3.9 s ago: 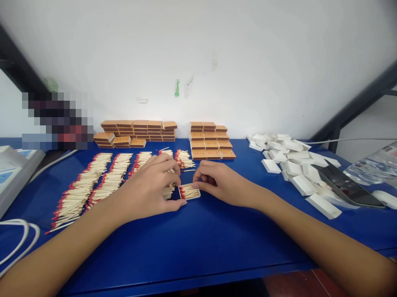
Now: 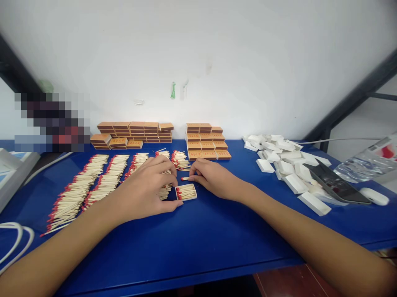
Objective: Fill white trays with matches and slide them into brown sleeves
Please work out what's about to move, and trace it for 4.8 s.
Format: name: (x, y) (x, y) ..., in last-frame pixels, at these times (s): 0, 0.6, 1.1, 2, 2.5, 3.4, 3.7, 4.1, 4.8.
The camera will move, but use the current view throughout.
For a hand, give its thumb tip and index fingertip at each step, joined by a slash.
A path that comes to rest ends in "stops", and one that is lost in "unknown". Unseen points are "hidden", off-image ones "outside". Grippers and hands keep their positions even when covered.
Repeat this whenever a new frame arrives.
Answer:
brown matchbox sleeve: (166, 126) (166, 126) (166, 126) (166, 126) (166, 126) (166, 126) (164, 124) (202, 144) (210, 184)
small bunch of red-tipped matches: (187, 179) (186, 180) (187, 178) (185, 192) (185, 191) hidden hidden hidden hidden
left hand: (181, 201)/(174, 192) (182, 201)/(175, 192) (181, 201)/(174, 192) (181, 201)/(174, 192) (182, 200)/(174, 191) (183, 204)/(179, 193) (183, 204)/(178, 193) (182, 199)/(177, 190) (185, 197)/(182, 185)
right hand: (190, 177)/(193, 179) (189, 180)/(194, 184) (192, 178)/(195, 179) (188, 194)/(191, 192) (190, 189)/(192, 188) (181, 144)/(179, 141) (167, 128)/(165, 126) (205, 150)/(205, 151) (209, 197)/(206, 181)

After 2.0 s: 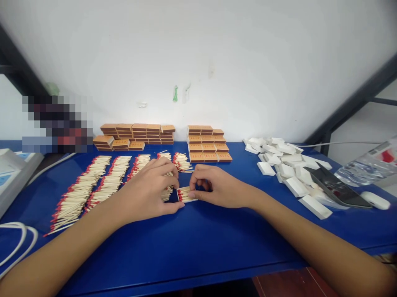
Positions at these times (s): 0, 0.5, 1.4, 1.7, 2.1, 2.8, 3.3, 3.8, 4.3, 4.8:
white matchbox tray: (187, 195) (187, 195) (187, 195) (187, 195) (187, 195) (190, 191) (188, 182) (195, 181) (192, 185) hidden
brown matchbox sleeve: (168, 128) (168, 128) (168, 128) (167, 126) (204, 146) (213, 186) (207, 180) (209, 179) (204, 184) (210, 174)
left hand: (183, 202)/(176, 193) (184, 201)/(176, 192) (185, 205)/(181, 195) (185, 205)/(180, 194) (184, 201)/(180, 191) (187, 199)/(184, 187) (184, 190)/(185, 177) (188, 188)/(198, 180) (194, 197)/(196, 169) (193, 195)/(193, 169)
right hand: (190, 196)/(193, 193) (192, 190)/(194, 189) (183, 145)/(181, 142) (170, 129)/(168, 128) (207, 152)/(207, 153) (211, 199)/(208, 182) (204, 191)/(201, 176) (205, 190)/(203, 173) (199, 200)/(197, 179) (205, 182)/(205, 167)

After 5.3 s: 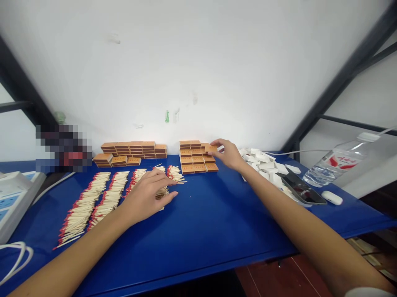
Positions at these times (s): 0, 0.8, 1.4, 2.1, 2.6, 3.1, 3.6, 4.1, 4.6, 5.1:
brown matchbox sleeve: (212, 149) (205, 144) stops
white matchbox tray: hidden (236, 154) (237, 156) (234, 150) (183, 196) (182, 195) stops
small bunch of red-tipped matches: hidden hidden hidden hidden (180, 182) (181, 185) (185, 187) stops
left hand: (176, 192)/(177, 186) (174, 191)/(175, 188) (173, 191)/(173, 189) (172, 188)/(172, 186) (181, 210)/(179, 197) (181, 205)/(178, 198) (179, 206)/(177, 198) (178, 206)/(175, 199) stops
right hand: (208, 153)/(210, 147) (232, 149)/(236, 150) (234, 156)/(241, 154) (228, 148)/(230, 146) (180, 192)/(184, 191) (184, 185)/(189, 187) (187, 186)/(191, 188) (187, 188)/(186, 184) (187, 185)/(190, 187) (189, 184)/(191, 187)

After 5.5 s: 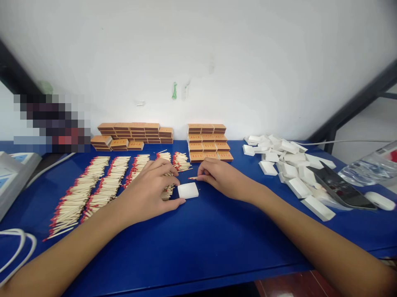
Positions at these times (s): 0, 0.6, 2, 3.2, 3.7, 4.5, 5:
small bunch of red-tipped matches: (194, 178) (193, 179) (189, 199) (190, 200) (190, 200) (190, 200) hidden
small bunch of red-tipped matches: hidden hidden hidden (191, 176) (190, 176) (192, 177) (189, 197)
right hand: (197, 176)/(202, 180) (198, 175)/(202, 179) (191, 194)/(193, 197) (197, 176)/(201, 176) (195, 176)/(197, 176) (198, 173)/(200, 177) (190, 179)/(192, 180)

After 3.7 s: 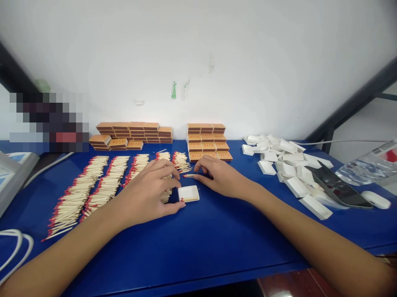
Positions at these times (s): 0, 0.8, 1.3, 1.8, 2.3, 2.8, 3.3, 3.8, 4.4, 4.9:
small bunch of red-tipped matches: (190, 176) (192, 176) (189, 196) hidden hidden hidden hidden hidden hidden hidden
small bunch of red-tipped matches: hidden hidden hidden (186, 174) (190, 184) (187, 197) (188, 196) (187, 196) (186, 197) hidden
right hand: (195, 176)/(197, 175) (197, 172)/(199, 177) (190, 179)/(191, 180) (190, 173)/(192, 174) (197, 180)/(198, 184) (194, 192)/(194, 195) (194, 194)/(195, 195) (189, 194)/(191, 197) (187, 197)/(191, 200) (191, 171)/(188, 171)

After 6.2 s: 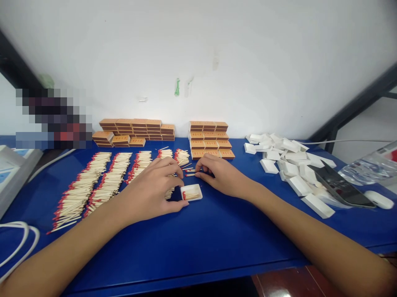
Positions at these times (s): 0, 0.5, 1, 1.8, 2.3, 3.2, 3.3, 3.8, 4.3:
small bunch of red-tipped matches: (192, 174) (191, 174) (192, 177) (192, 178) (191, 177) (190, 190) (190, 192) hidden hidden
right hand: (198, 173)/(198, 174) (198, 173)/(198, 175) (198, 173)/(200, 176) (199, 174)/(203, 179) (195, 178)/(197, 181) (193, 184)/(196, 184) (195, 175)/(197, 174) (195, 171)/(198, 173) (193, 169)/(193, 170)

